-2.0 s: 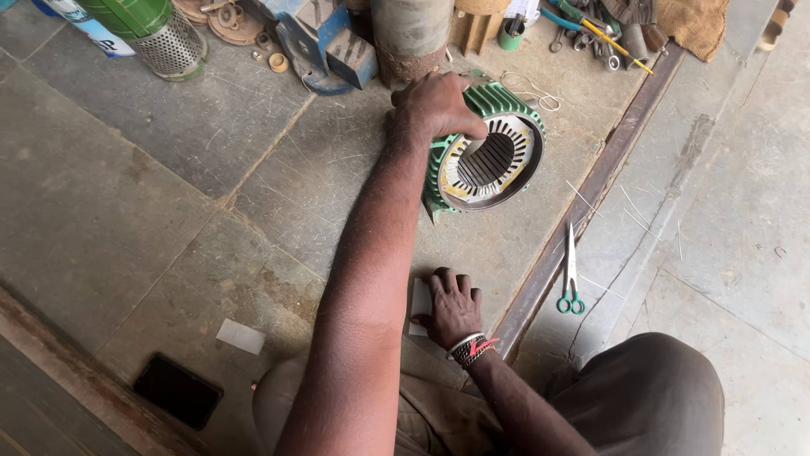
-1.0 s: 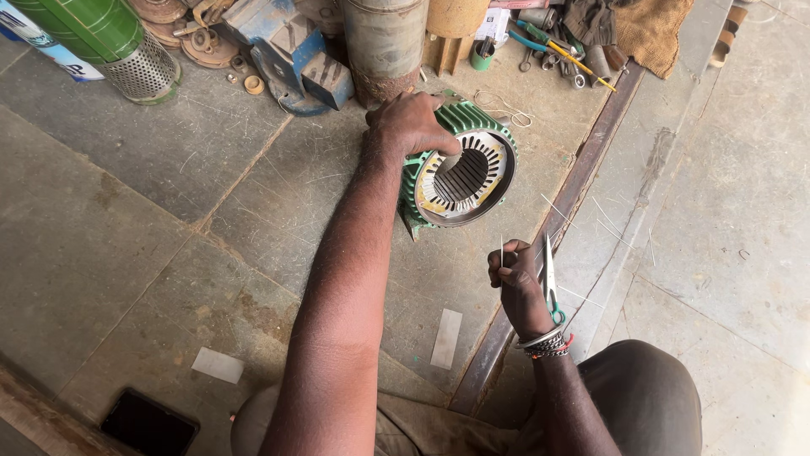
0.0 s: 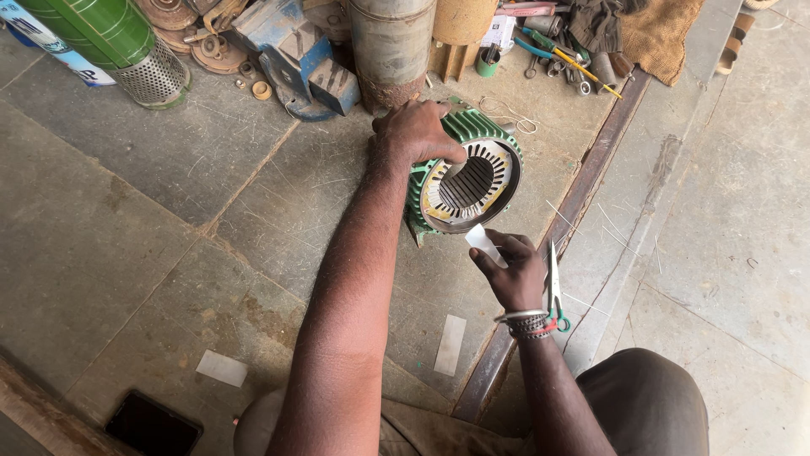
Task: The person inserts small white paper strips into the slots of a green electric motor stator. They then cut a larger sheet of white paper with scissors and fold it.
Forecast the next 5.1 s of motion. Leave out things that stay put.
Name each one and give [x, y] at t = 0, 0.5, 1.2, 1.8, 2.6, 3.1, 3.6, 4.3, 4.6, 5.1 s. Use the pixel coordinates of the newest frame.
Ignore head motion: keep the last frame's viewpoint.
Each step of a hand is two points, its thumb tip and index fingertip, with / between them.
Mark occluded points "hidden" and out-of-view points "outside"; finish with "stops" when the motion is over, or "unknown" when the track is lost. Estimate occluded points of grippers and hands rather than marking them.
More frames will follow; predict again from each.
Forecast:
small white paper strip: [482, 243] [463, 219] [464, 220] [465, 221] [464, 223] [462, 216] [461, 214] [457, 215] stops
right hand: [473, 254]/[488, 237] [464, 227]/[471, 225] [464, 212]/[466, 212] [462, 230]/[469, 228] [457, 229]/[468, 231] [455, 221]/[461, 227] [456, 225]/[459, 227] [452, 222]/[456, 229] [451, 223]/[456, 226] [443, 263]/[455, 221]

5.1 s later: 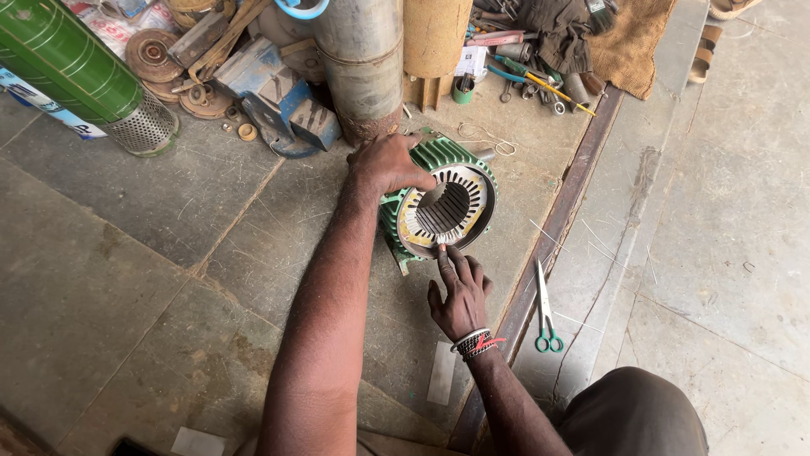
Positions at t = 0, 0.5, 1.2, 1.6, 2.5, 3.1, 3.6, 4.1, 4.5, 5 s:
green electric motor stator: [439, 200] [439, 200] [441, 199] [441, 200] [439, 200] [440, 200] [440, 201] [429, 213] [429, 215] [423, 218]
left hand: [429, 194]/[421, 139] [429, 195]/[418, 138] [430, 200]/[419, 140] [431, 195]/[421, 141] [428, 193]/[421, 142] [428, 193]/[423, 141] [428, 203]/[421, 140] [417, 250]/[419, 158] [432, 209]/[376, 137] [387, 182]/[360, 159]
right hand: [434, 288]/[442, 245] [432, 294]/[441, 244] [465, 240]/[469, 239] [465, 238]/[471, 237] [457, 243]/[464, 241] [455, 239]/[465, 242] [454, 238]/[462, 240] [501, 212]/[498, 201] [488, 192]/[488, 180] [448, 165]/[446, 163]

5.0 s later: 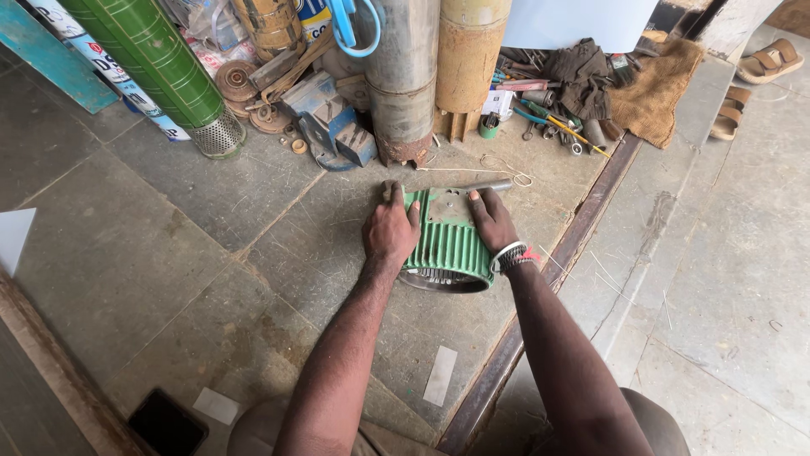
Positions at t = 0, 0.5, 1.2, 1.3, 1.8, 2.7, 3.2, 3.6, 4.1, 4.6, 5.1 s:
green electric motor stator: [445, 238] [457, 246] [455, 246] [455, 240] [474, 229] [486, 222] [487, 221] [487, 221] [484, 223] [481, 226] [481, 239]
left hand: [416, 202]/[395, 180] [478, 221]/[455, 184] [461, 282]/[455, 227] [469, 264]/[460, 216] [490, 193]/[477, 187] [482, 167]/[471, 170] [483, 169]/[473, 171] [482, 168]/[473, 172] [480, 172]/[471, 173] [478, 186]/[471, 183] [474, 242]/[473, 218]
right hand: [472, 192]/[472, 191] [441, 331]/[480, 272] [490, 243]/[489, 230] [497, 220]/[492, 214] [522, 188]/[513, 188] [529, 173]/[519, 174] [531, 177]/[520, 176] [530, 177]/[519, 176] [528, 182]/[517, 178] [529, 195]/[520, 186] [529, 234]/[518, 224]

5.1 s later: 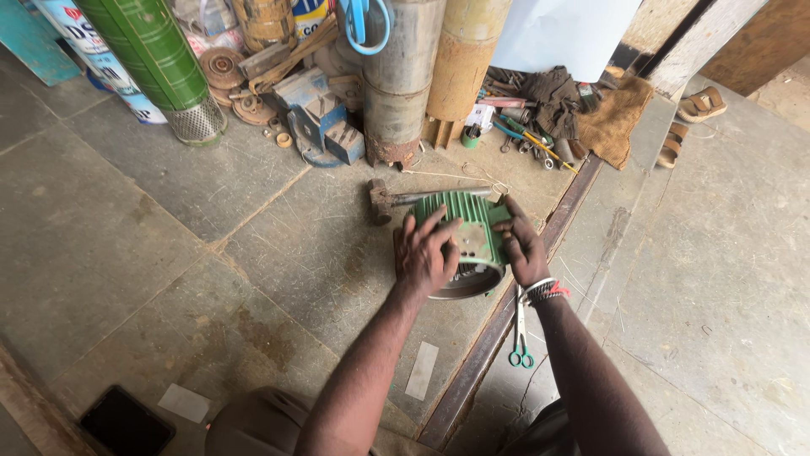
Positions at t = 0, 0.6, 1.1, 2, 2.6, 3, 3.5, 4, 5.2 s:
green electric motor stator: [461, 242] [474, 250] [460, 250] [446, 252] [446, 251] [516, 217] [559, 171] [575, 163] [548, 200]
hammer with metal handle: [402, 199] [402, 199] [402, 199] [402, 199] [402, 199] [402, 199] [402, 199] [408, 195] [536, 158]
left hand: [453, 244]/[453, 222] [435, 216]/[411, 184] [437, 296]/[404, 276] [397, 236]/[378, 219] [388, 271]/[394, 270] [464, 257]/[469, 248] [426, 227]/[405, 203] [389, 219]/[375, 209] [507, 177]/[502, 156]
right hand: [506, 239]/[495, 229] [464, 290]/[509, 262] [503, 240]/[525, 217] [489, 286]/[489, 263] [478, 270]/[469, 268] [541, 256]/[525, 255] [569, 245]/[573, 235] [564, 249]/[566, 238] [539, 286]/[556, 273]

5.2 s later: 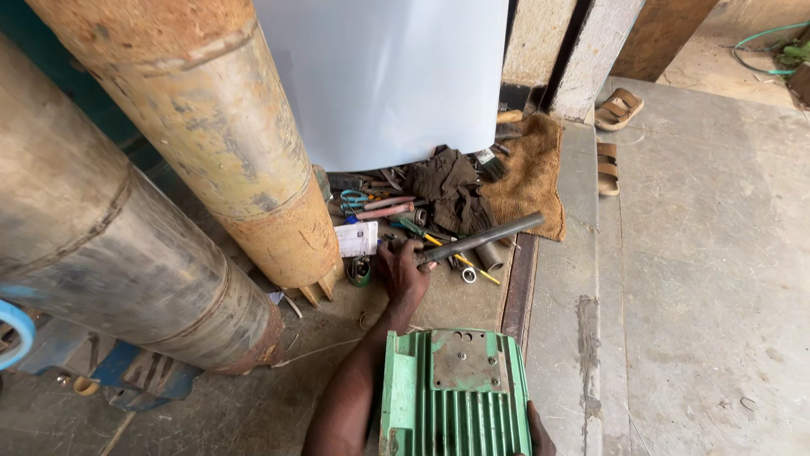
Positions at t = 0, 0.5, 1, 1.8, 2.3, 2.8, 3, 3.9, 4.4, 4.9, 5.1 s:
green electric motor stator: [456, 395] [455, 393] [450, 377] stops
left hand: [432, 267]/[418, 245] [358, 331]/[352, 304] outside outside outside outside outside outside outside outside outside
right hand: [512, 421]/[528, 374] [534, 429]/[543, 392] unknown

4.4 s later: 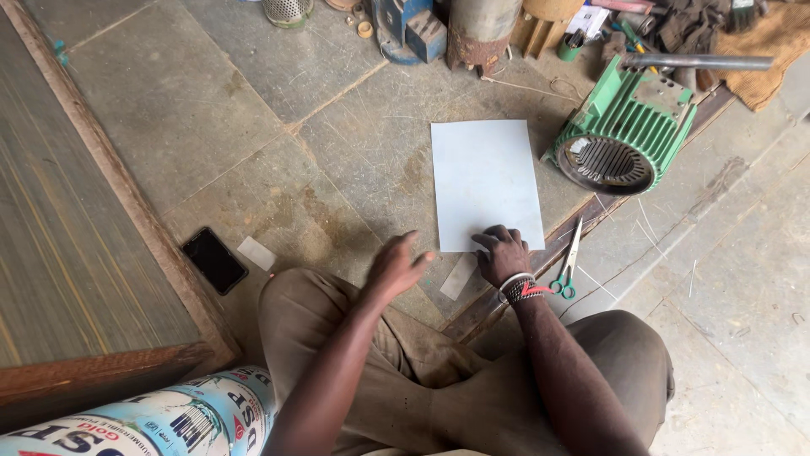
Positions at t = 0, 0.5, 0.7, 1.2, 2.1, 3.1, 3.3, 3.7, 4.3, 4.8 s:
small white paper strip: [458, 276] [458, 276] [460, 277] [459, 295] [446, 253] [437, 251] [438, 252] [438, 252] [437, 253] [448, 252]
large white paper sheet: [486, 185] [490, 182] [491, 182] [475, 191] stops
left hand: [428, 256]/[412, 231] [456, 239]/[436, 226] [458, 237]/[449, 226] [424, 230]/[424, 224] [438, 247]/[435, 248] [430, 259]/[426, 255] [430, 260]/[426, 255] [430, 259]/[426, 254] [427, 260]/[424, 253] [423, 260]/[424, 251]
right hand: [480, 259]/[475, 240] [464, 306]/[457, 274] [468, 305]/[458, 276] [469, 308]/[468, 277] [448, 258]/[470, 244] [451, 268]/[454, 265] [452, 269]/[456, 265] [452, 269]/[455, 264] [456, 266]/[458, 261] [473, 260]/[467, 262]

